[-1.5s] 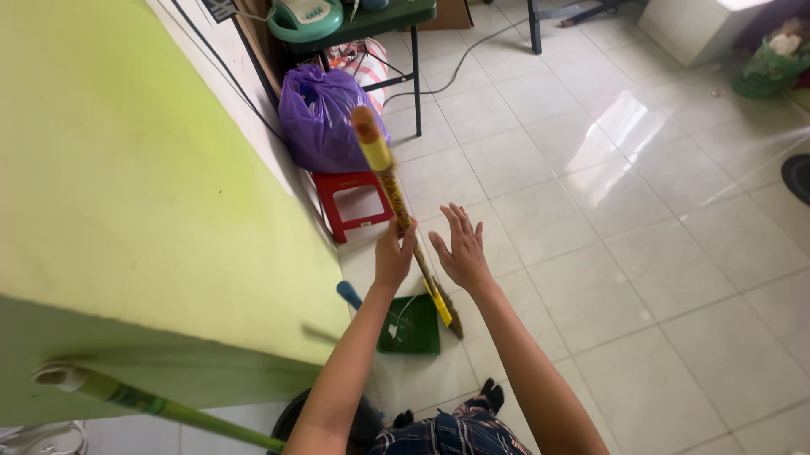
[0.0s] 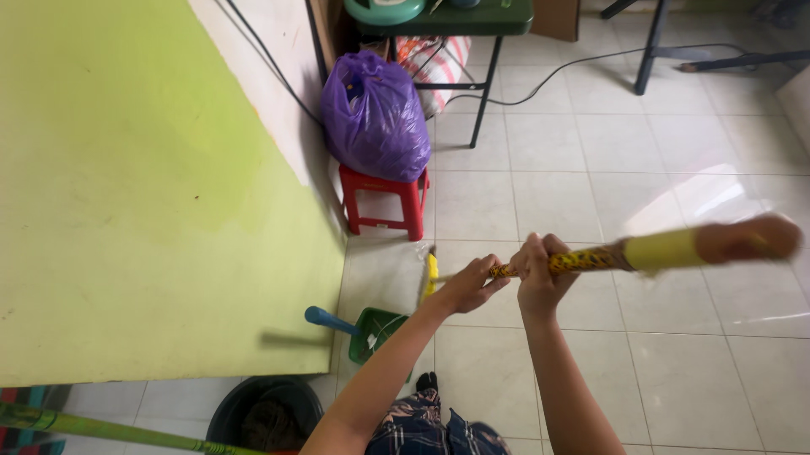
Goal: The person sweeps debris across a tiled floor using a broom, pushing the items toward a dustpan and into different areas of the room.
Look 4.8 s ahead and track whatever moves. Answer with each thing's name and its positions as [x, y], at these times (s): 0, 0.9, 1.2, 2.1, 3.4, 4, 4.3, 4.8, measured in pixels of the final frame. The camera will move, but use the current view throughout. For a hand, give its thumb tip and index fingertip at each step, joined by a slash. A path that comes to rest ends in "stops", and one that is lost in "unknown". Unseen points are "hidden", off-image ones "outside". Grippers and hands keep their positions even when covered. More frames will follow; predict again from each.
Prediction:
yellow broom with leopard-print handle: [544, 265] [482, 280] [510, 270] [528, 281] [521, 264] [535, 273] [570, 285] [573, 278]
crumpled clear plastic scrap: [421, 252] [421, 252] [456, 261] [469, 266] stops
left hand: [510, 281]/[499, 272] [462, 285]/[460, 275] [491, 277]/[486, 270] [503, 287]/[501, 279] [494, 270]/[493, 263] [502, 282]/[498, 274] [542, 292]/[539, 283] [530, 282]/[527, 274]
right hand: [534, 237]/[542, 268] [490, 257]/[492, 275] [530, 243]/[527, 268] [555, 261]/[553, 282] [539, 250]/[542, 267] [602, 257]/[608, 277] [651, 269]/[661, 292] [671, 269]/[667, 290]

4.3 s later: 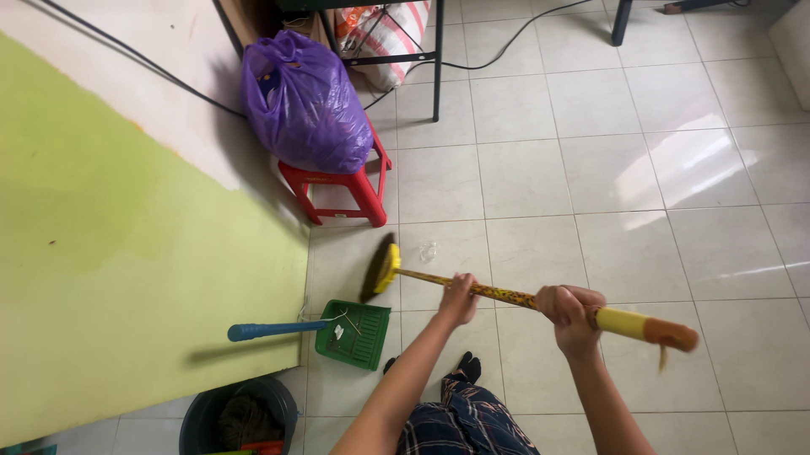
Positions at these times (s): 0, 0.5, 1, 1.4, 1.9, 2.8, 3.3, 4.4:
yellow broom with leopard-print handle: [496, 293] [499, 286] [484, 301] [537, 298] [466, 296] [448, 294] [544, 299] [594, 336]
crumpled clear plastic scrap: [428, 250] [428, 250] [428, 250] [428, 250] [428, 250] [428, 250] hidden [515, 280]
left hand: [481, 292]/[478, 283] [466, 284]/[463, 274] [458, 297]/[452, 288] [516, 297]/[507, 285] [456, 296]/[443, 281] [435, 293]/[426, 285] [525, 298]/[519, 283] [575, 326]/[575, 310]
right hand: [561, 292]/[572, 318] [584, 291]/[582, 313] [537, 308]/[536, 332] [622, 322]/[631, 347] [524, 300]/[523, 322] [493, 299]/[496, 316] [606, 314]/[612, 339] [633, 371]/[631, 391]

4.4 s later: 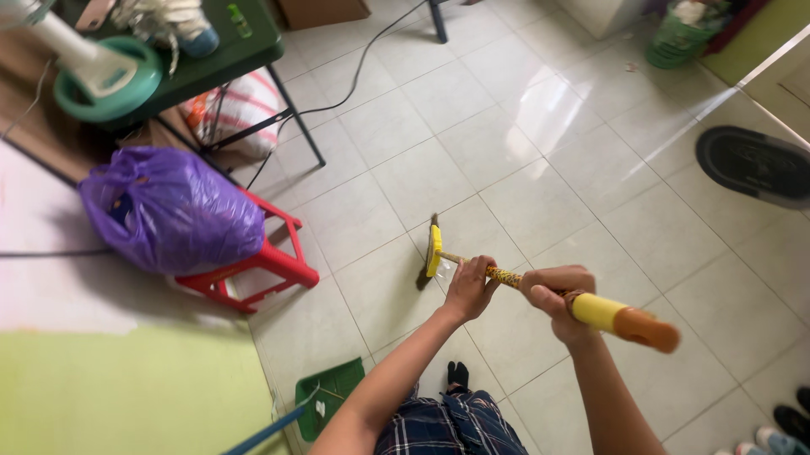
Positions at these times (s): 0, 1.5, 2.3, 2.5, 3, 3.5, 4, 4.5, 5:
yellow broom with leopard-print handle: [509, 278] [658, 417] outside outside outside [684, 394] [676, 366] [700, 350] [710, 369]
crumpled clear plastic scrap: [444, 269] hidden [502, 283] stops
left hand: [498, 279]/[491, 266] [741, 432]/[733, 420] outside outside outside [735, 363]/[707, 365] [741, 355]/[709, 357] [745, 317]/[720, 326] [798, 374]/[763, 376]
right hand: [534, 287]/[547, 304] [613, 409]/[621, 413] outside outside outside [663, 417]/[667, 422] [643, 369]/[641, 372] [676, 365]/[678, 365] [666, 369]/[665, 369]

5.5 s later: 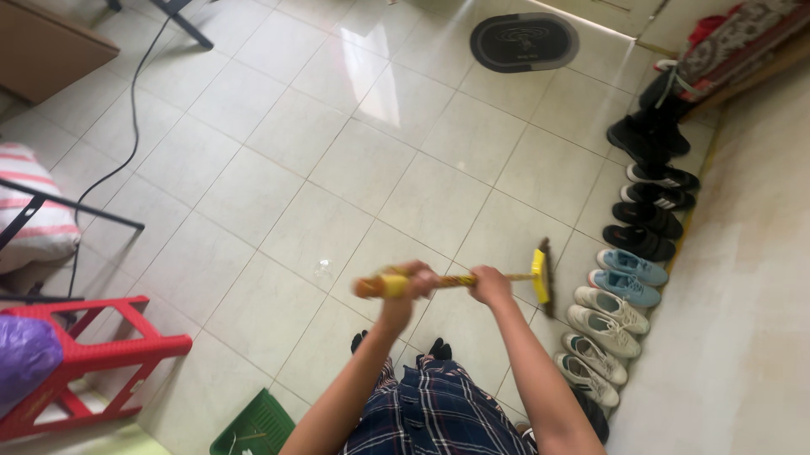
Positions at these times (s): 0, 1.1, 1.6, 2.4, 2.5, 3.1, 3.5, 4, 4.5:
yellow broom with leopard-print handle: [451, 281] [345, 246] [347, 254] [387, 237] [401, 238] [406, 181] [473, 184] [475, 167] [437, 146]
left hand: [427, 274]/[431, 284] [275, 226]/[277, 239] [297, 235]/[292, 258] [328, 207]/[323, 226] [354, 206]/[344, 226] [370, 137]/[366, 160] [440, 136]/[434, 159] [480, 131]/[459, 153] [403, 105]/[401, 123]
right hand: [471, 285]/[472, 281] [384, 251]/[383, 253] [374, 259]/[376, 260] [423, 247]/[426, 246] [433, 251]/[435, 249] [422, 195]/[422, 198] [492, 207]/[491, 209] [471, 183]/[474, 185] [462, 167]/[459, 162]

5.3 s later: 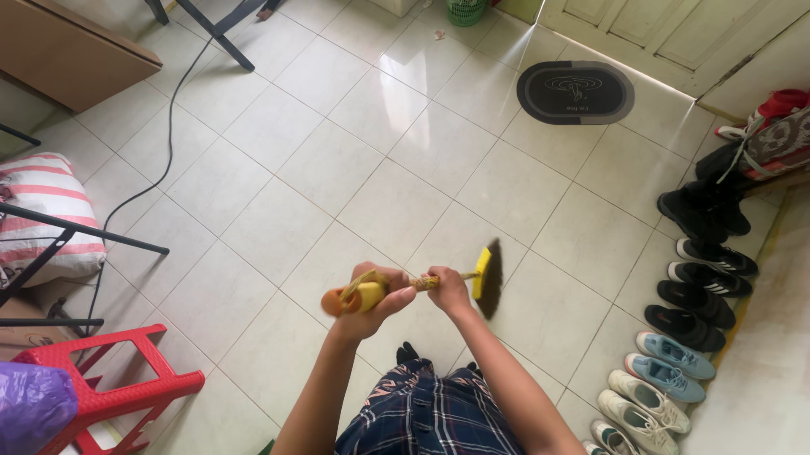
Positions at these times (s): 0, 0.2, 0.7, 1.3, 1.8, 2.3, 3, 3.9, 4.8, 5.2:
yellow broom with leopard-print handle: [423, 283] [397, 276] [464, 279] [444, 229] [519, 228] [454, 232] [443, 274] [399, 314] [415, 335] [510, 375]
left hand: [411, 291]/[385, 305] [354, 275]/[339, 294] [441, 273]/[426, 285] [435, 226]/[425, 237] [511, 211]/[506, 224] [471, 223]/[455, 237] [422, 272]/[421, 278] [343, 307]/[343, 319] [360, 324]/[349, 342] [517, 401]/[491, 404]
right hand: [427, 278]/[431, 283] [414, 262]/[418, 269] [485, 286]/[482, 281] [442, 227]/[450, 231] [525, 237]/[523, 235] [441, 237]/[453, 236] [451, 272]/[463, 277] [429, 308]/[435, 316] [441, 326]/[443, 332] [514, 365]/[513, 366]

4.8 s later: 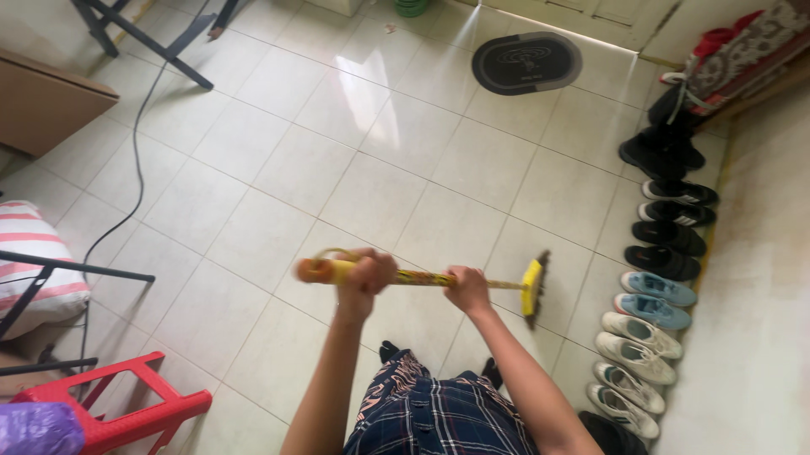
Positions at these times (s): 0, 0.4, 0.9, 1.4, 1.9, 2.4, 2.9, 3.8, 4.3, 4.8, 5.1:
yellow broom with leopard-print handle: [423, 278] [519, 305] [561, 281] [591, 254] [582, 177] [632, 161] [675, 111] [634, 66] [615, 49] outside outside
left hand: [371, 258]/[363, 280] [529, 306]/[505, 317] [583, 291]/[562, 303] [636, 245]/[604, 254] [615, 138]/[587, 155] [684, 114]/[655, 129] [759, 54]/[724, 79] [672, 7]/[649, 30] outside outside outside
right hand: [446, 276]/[449, 282] [521, 306]/[520, 307] [548, 270]/[556, 279] [569, 258]/[574, 263] [574, 195]/[577, 200] [608, 186]/[606, 187] [633, 131]/[643, 141] [612, 93]/[616, 97] [607, 93]/[603, 92] [548, 20]/[553, 25] [580, 41]/[579, 39]

